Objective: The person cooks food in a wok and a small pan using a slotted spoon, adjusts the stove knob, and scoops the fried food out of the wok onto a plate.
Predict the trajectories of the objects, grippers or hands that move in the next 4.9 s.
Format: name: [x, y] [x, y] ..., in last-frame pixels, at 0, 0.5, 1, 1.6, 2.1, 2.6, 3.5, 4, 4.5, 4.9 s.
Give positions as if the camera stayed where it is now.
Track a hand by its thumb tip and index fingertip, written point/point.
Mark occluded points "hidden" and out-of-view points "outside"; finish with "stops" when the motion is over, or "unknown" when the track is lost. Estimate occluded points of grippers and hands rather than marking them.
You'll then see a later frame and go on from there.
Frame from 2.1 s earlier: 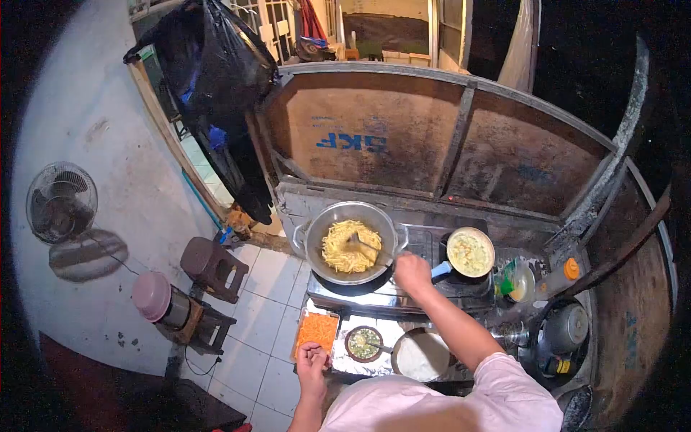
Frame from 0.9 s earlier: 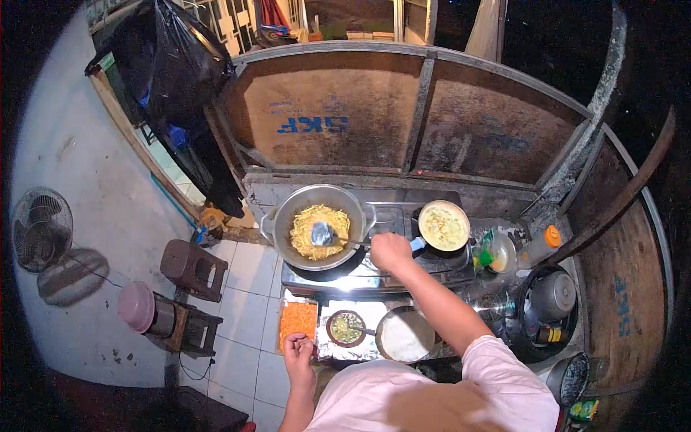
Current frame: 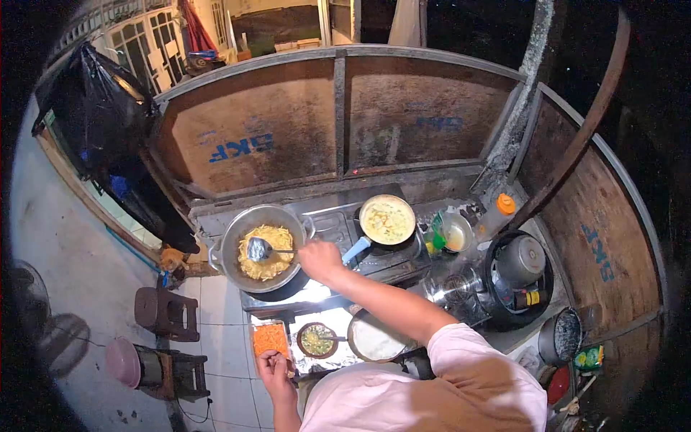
metal slotted spoon: [276, 251] [281, 249] [310, 221] [407, 208] [401, 196] [387, 187] [359, 194] [370, 210] [401, 212] [409, 190]
left hand: [282, 358]/[275, 353] [292, 351]/[285, 346] [293, 340]/[287, 335] [288, 344]/[283, 339] [280, 346]/[273, 341] [272, 348]/[266, 345] [273, 348]/[267, 344] [278, 345]/[273, 342] [290, 342]/[284, 337] [292, 340]/[286, 335]
right hand: [307, 257]/[309, 258] [316, 259]/[317, 258] [354, 240]/[357, 242] [435, 197]/[437, 194] [421, 179]/[423, 175] [386, 157]/[389, 156] [352, 163]/[357, 163] [363, 184]/[368, 183] [412, 186]/[415, 187] [431, 176]/[431, 174]

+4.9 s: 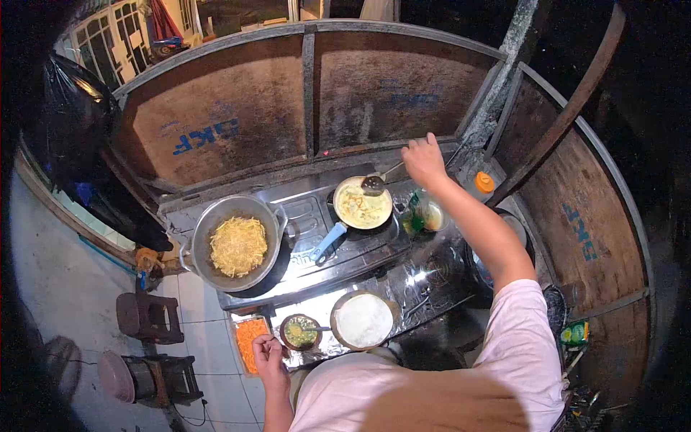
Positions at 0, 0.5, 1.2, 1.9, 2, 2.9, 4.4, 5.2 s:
metal slotted spoon: [387, 173] [386, 225] [453, 255] [439, 280] [438, 281] [436, 281] [435, 283] [435, 287]
left hand: [276, 343]/[269, 338] [283, 336]/[278, 330] [318, 323]/[320, 324] [317, 332]/[315, 330] [328, 334]/[325, 327] [383, 363]/[390, 350] [326, 334]/[326, 327] [250, 379]/[304, 390]
right hand: [411, 157]/[410, 156] [415, 249]/[418, 247] [445, 293]/[446, 288] [431, 309]/[437, 302] [432, 310]/[437, 302] [432, 310]/[438, 302] [429, 308]/[431, 305] [438, 305]/[435, 305]

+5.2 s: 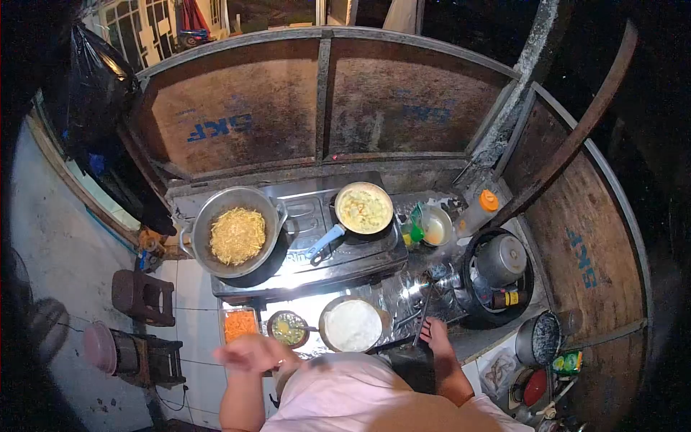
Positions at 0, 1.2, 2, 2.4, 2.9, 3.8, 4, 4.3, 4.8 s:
metal slotted spoon: [428, 300] [428, 301] [387, 219] [385, 217] [381, 206] [371, 204] [367, 206] [368, 207] [379, 219]
left hand: [217, 349]/[265, 369] [308, 337]/[311, 332] [304, 333]/[305, 326] [299, 336]/[300, 328] [298, 339]/[298, 331] [324, 254]/[321, 241] [320, 256]/[320, 242] [321, 256]/[320, 240] [325, 253]/[322, 238]
right hand: [428, 318]/[425, 318] [423, 319]/[421, 319] [407, 235]/[408, 235] [403, 231]/[403, 231] [402, 216]/[402, 214] [392, 215]/[392, 215] [389, 220]/[388, 218] [393, 227]/[391, 227] [403, 236]/[403, 238]

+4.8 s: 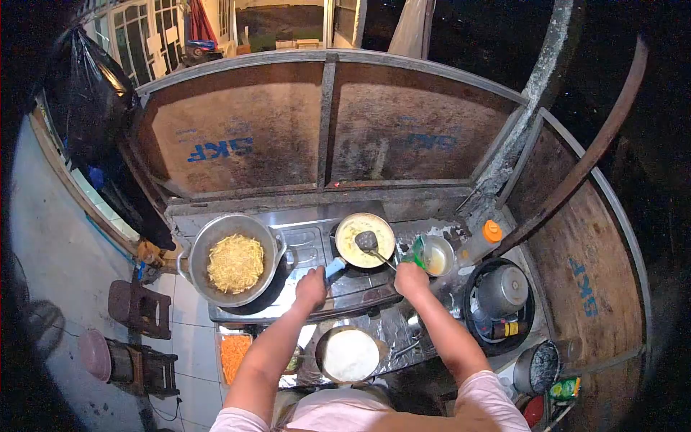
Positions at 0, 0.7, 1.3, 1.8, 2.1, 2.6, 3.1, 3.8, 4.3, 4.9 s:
metal slotted spoon: [380, 256] [371, 264] [386, 259] [389, 254] [389, 253] [379, 259] [382, 246] [372, 244] [366, 245] [375, 262]
right hand: [404, 275]/[404, 275] [401, 284]/[397, 281] [403, 283]/[403, 284] [407, 279]/[407, 280] [408, 277]/[408, 279] [401, 278]/[401, 279] [400, 268]/[400, 268] [388, 260]/[388, 260] [382, 263]/[380, 263] [396, 285]/[396, 286]

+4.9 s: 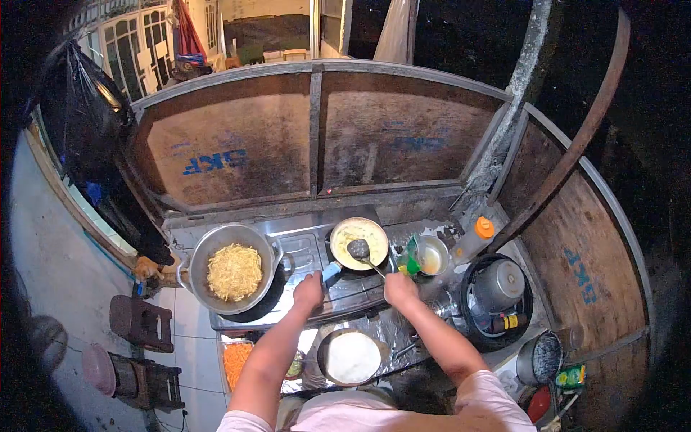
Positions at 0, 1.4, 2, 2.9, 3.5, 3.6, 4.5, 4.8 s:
metal slotted spoon: [369, 262] [376, 263] [419, 275] [453, 323] [453, 325] [452, 325] [435, 326] [428, 323]
small frying pan with blue handle: [358, 244] [358, 244] [358, 244] [358, 223] [359, 244] stops
left hand: [317, 288]/[318, 278] [318, 290]/[318, 276] [326, 287]/[318, 275] [329, 267]/[317, 264] [331, 283]/[319, 280] [331, 283]/[319, 280] [336, 348]/[333, 338] [309, 366]/[309, 360]
right hand: [391, 284]/[391, 285] [396, 285]/[396, 286] [431, 303]/[432, 297] [451, 351]/[454, 347] [452, 353]/[454, 350] [451, 354]/[453, 350] [424, 351]/[426, 348] [415, 346]/[418, 343]

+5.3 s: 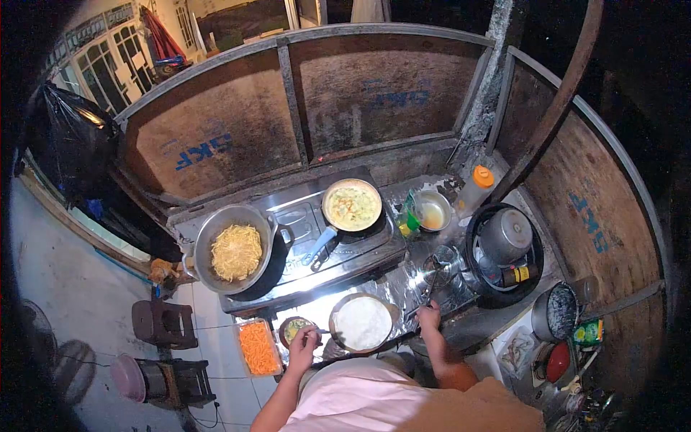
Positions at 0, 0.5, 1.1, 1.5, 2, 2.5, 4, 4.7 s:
left hand: [314, 334]/[316, 329] [315, 336]/[319, 341] [318, 354]/[321, 353] [315, 368]/[320, 359] [299, 364]/[303, 358] stops
right hand: [420, 305]/[427, 300] [387, 300]/[385, 289] [373, 290]/[373, 282] [373, 290]/[375, 280] [372, 284]/[375, 279] [368, 285]/[374, 279] [369, 280]/[378, 278] [371, 279]/[380, 278]

